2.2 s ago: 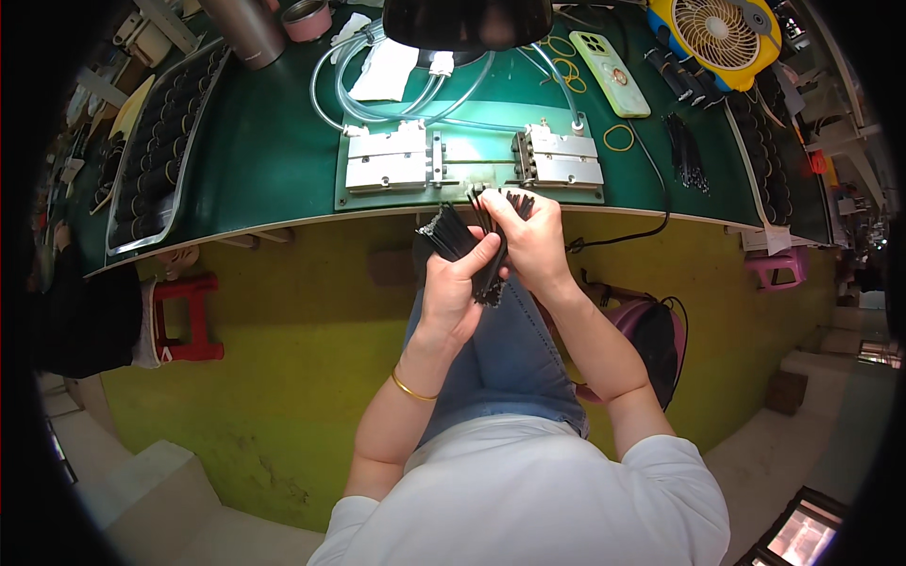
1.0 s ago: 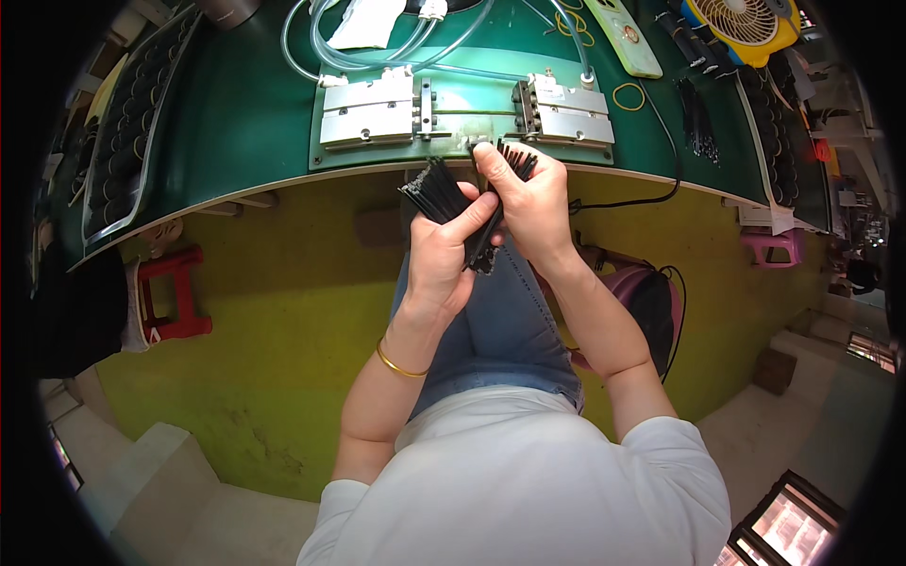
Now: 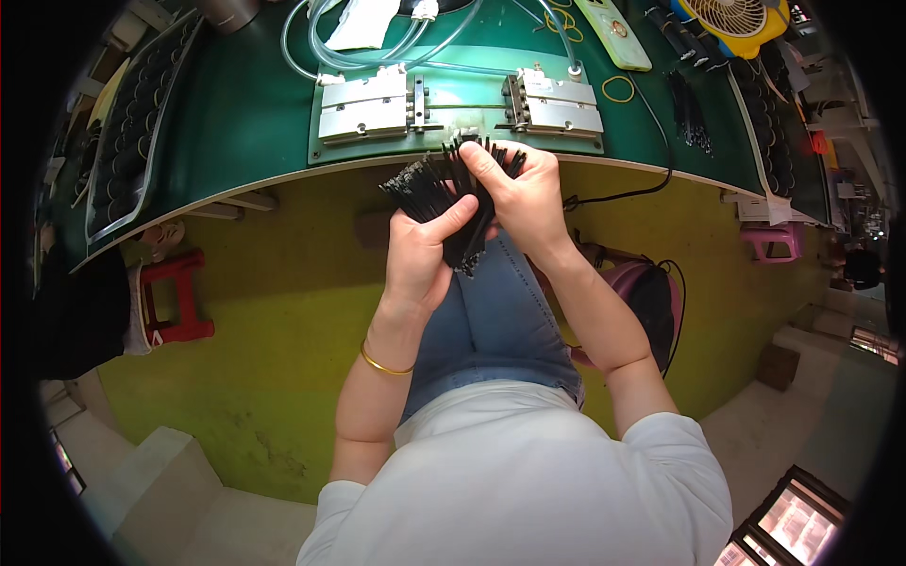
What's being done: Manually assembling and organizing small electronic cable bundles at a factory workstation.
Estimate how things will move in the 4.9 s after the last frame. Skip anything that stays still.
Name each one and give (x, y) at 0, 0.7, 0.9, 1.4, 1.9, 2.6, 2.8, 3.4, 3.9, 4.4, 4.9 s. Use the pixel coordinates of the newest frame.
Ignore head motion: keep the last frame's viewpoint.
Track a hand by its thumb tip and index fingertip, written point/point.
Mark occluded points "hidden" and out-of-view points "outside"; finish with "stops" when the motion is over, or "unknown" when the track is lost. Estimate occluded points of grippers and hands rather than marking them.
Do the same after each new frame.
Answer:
large bundle of black cables: (432, 202) (434, 195) (435, 195) (439, 194) (436, 195) (435, 193) (434, 192) (436, 198) (436, 197) (436, 252) (446, 282)
small bundle of black cables: hidden hidden hidden hidden hidden hidden hidden hidden hidden (516, 256) (538, 339)
left hand: (471, 199)/(474, 188) (473, 192)/(474, 185) (476, 192)/(474, 186) (479, 190)/(480, 183) (474, 190)/(473, 181) (477, 188)/(474, 180) (477, 188)/(475, 179) (476, 196)/(474, 187) (479, 194)/(474, 186) (475, 234)/(477, 230) (505, 294)/(509, 278)
right hand: (467, 152)/(464, 172) (474, 146)/(462, 160) (476, 144)/(465, 157) (477, 145)/(470, 162) (473, 145)/(466, 165) (477, 144)/(467, 161) (476, 143)/(468, 161) (473, 147)/(464, 162) (477, 141)/(470, 157) (487, 221)/(489, 245) (504, 329)/(505, 331)

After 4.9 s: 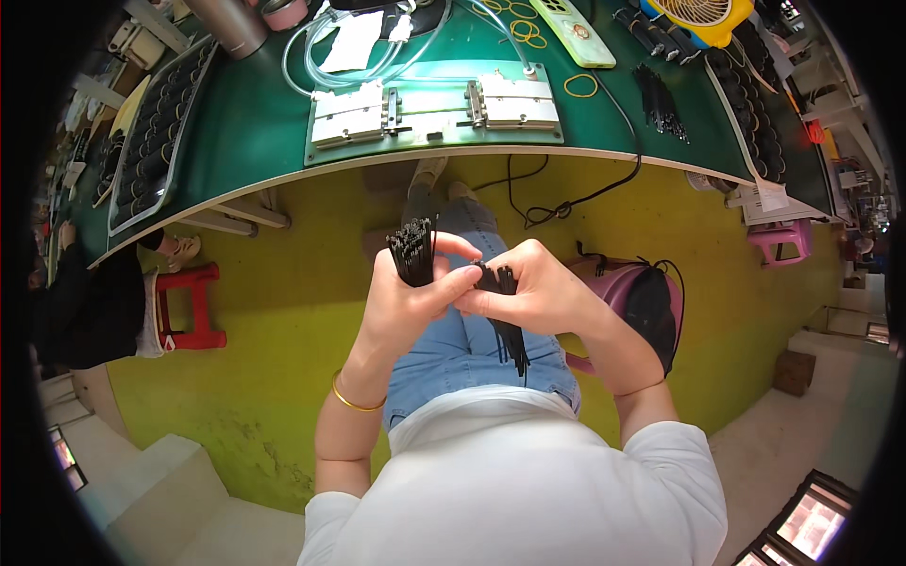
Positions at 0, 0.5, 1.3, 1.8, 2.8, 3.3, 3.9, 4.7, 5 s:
large bundle of black cables: (415, 259) (418, 256) (400, 229) (407, 194) (393, 200) (386, 204) (507, 343) (457, 342) (478, 384)
small bundle of black cables: (504, 314) (500, 314) (490, 276) (464, 196) (461, 181) (502, 187) (658, 101) stops
left hand: (469, 270)/(473, 256) (471, 270)/(472, 261) (441, 250)/(440, 248) (445, 180)/(448, 189) unknown
right hand: (469, 302)/(474, 308) (470, 301)/(469, 306) (453, 252)/(454, 271) (447, 159)/(440, 179) (444, 145)/(437, 160) (495, 130)/(491, 153) (639, 76)/(659, 77) (427, 308)/(425, 307) (431, 360)/(431, 336)

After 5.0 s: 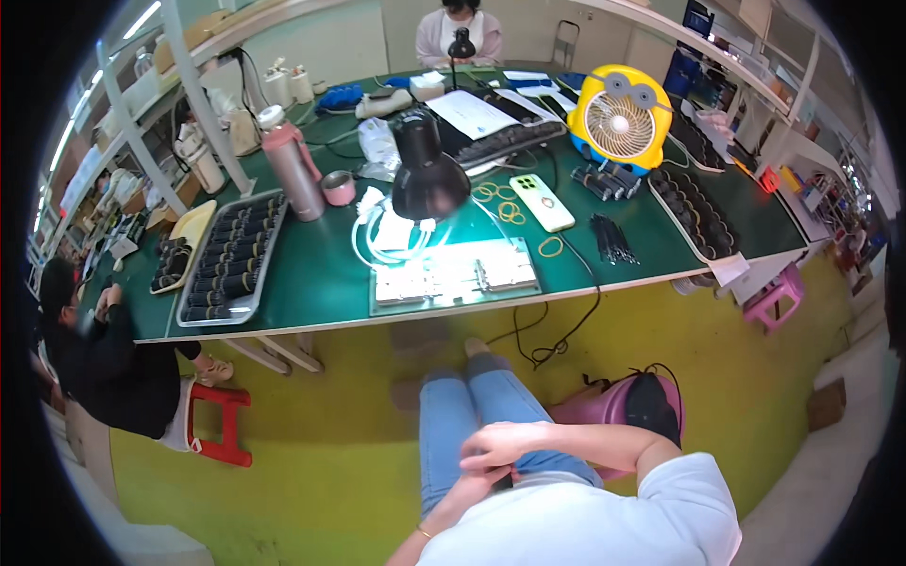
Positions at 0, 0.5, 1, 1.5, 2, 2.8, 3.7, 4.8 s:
large bundle of black cables: (503, 478) (459, 367) (452, 343) (450, 338) (449, 335) stops
left hand: (508, 464)/(509, 462) (479, 374)/(479, 368) (467, 339)/(472, 334) (472, 333)/(472, 325) (468, 331)/(470, 325) (468, 332)/(467, 325) stops
right hand: (464, 458)/(462, 445) (462, 351)/(467, 358) (461, 315)/(456, 322) (464, 306)/(459, 315) stops

